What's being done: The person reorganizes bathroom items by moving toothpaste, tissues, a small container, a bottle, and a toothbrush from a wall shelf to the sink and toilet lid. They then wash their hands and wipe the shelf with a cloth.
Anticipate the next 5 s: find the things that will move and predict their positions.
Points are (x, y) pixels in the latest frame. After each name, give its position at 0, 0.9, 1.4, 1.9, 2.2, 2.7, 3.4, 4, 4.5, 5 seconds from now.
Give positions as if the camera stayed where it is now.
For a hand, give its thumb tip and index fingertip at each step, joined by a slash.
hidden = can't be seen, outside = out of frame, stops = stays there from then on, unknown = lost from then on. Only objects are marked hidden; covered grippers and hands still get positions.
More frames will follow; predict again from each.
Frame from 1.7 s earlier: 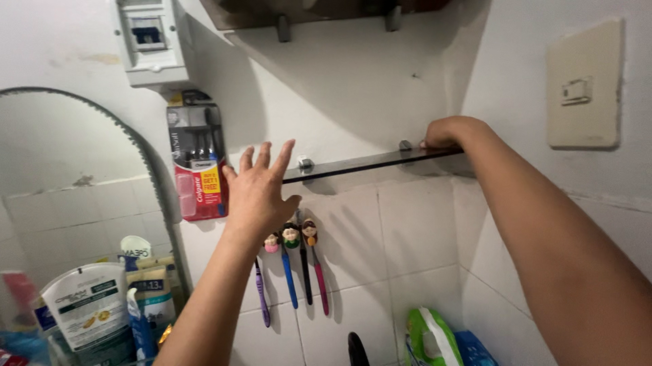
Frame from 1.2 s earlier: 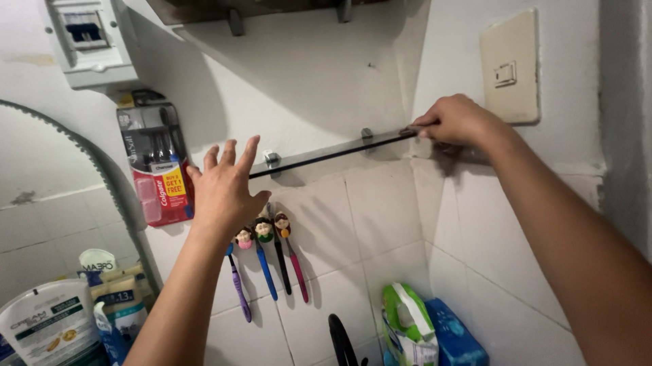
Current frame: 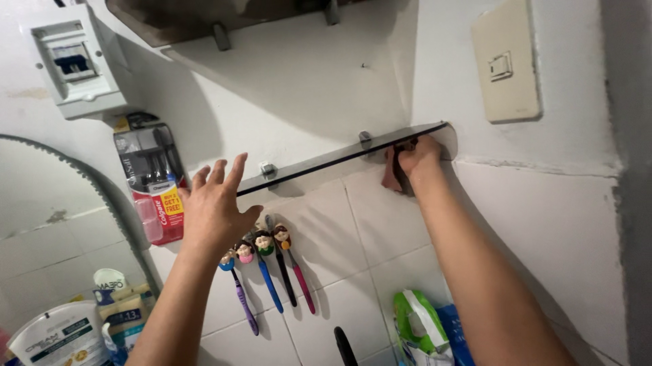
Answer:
pinkish-brown cloth: (395, 169) (318, 208) (249, 233) (242, 285) (224, 319) (228, 320) (226, 239) (246, 204) (229, 209) (287, 201)
left hand: (258, 212)/(242, 153) (231, 238)/(191, 167) (200, 290)/(175, 261) (202, 338)/(225, 330) (172, 335)/(196, 320) (197, 284)/(179, 264) (179, 223)/(163, 191) (202, 248)/(195, 194) (209, 250)/(195, 194) (210, 256)/(197, 193)
right hand: (419, 132)/(414, 126) (333, 170)/(326, 167) (267, 197)/(262, 196) (265, 254)/(257, 249) (247, 294)/(236, 275) (259, 303)/(253, 297) (229, 228)/(217, 226) (249, 182)/(242, 186) (233, 202)/(222, 202) (304, 182)/(301, 184)

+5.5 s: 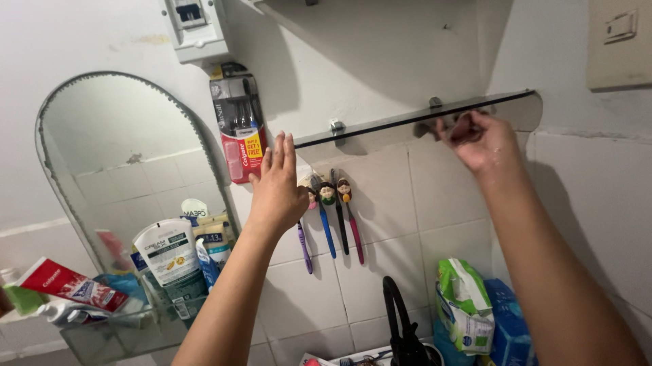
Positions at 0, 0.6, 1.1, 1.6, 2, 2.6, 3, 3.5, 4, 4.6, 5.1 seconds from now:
pinkish-brown cloth: (453, 127) (420, 125) (361, 142) (444, 124) (475, 114) (525, 108) (540, 85) (388, 132) (280, 173) (299, 139) (284, 153)
left hand: (298, 191)/(286, 133) (301, 191)/(281, 132) (311, 190)/(287, 130) (315, 189)/(285, 132) (315, 189)/(282, 133) (318, 189)/(283, 133) (318, 187)/(276, 137) (305, 213)/(258, 165) (285, 254)/(247, 207) (282, 269)/(250, 220) (288, 254)/(260, 205)
right hand: (473, 113)/(471, 111) (431, 109)/(434, 111) (369, 125)/(372, 127) (460, 109)/(456, 108) (492, 98)/(489, 99) (542, 99)/(548, 91) (529, 111)/(529, 103) (404, 141)/(386, 122) (283, 172)/(276, 167) (284, 164)/(278, 156) (288, 147)/(286, 139)

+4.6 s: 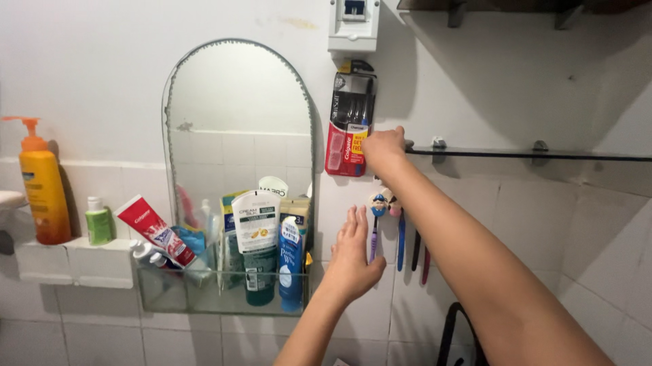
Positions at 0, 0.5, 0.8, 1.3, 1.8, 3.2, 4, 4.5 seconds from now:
pinkish-brown cloth: (403, 144) (389, 153) (478, 140) (618, 157) (523, 139) (506, 343) outside outside
left hand: (381, 260)/(358, 206) (395, 247)/(375, 194) (434, 240)/(417, 184) (451, 237)/(430, 179) (485, 218)/(464, 158) (487, 353)/(493, 297) outside outside
right hand: (382, 164)/(376, 155) (398, 149)/(396, 140) (495, 141)/(490, 137) (586, 150)/(605, 156) (520, 138)/(519, 131) (496, 348)/(491, 328) outside outside

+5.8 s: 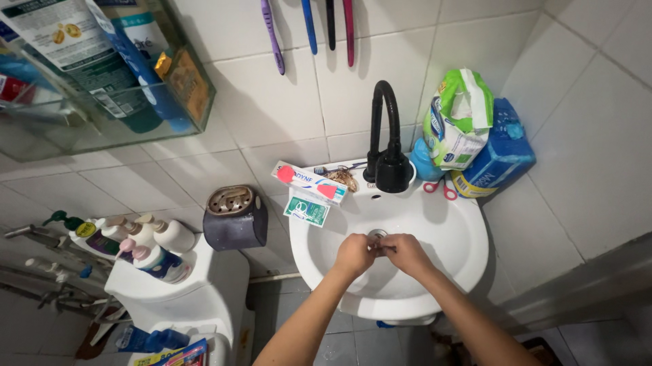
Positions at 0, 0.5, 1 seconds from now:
pinkish-brown cloth: (379, 246) (393, 262) (414, 275)
left hand: (378, 252)/(378, 245) (383, 257)/(384, 231) (428, 237)/(440, 193)
right hand: (386, 250)/(379, 244) (388, 253)/(384, 238) (432, 215)/(433, 193)

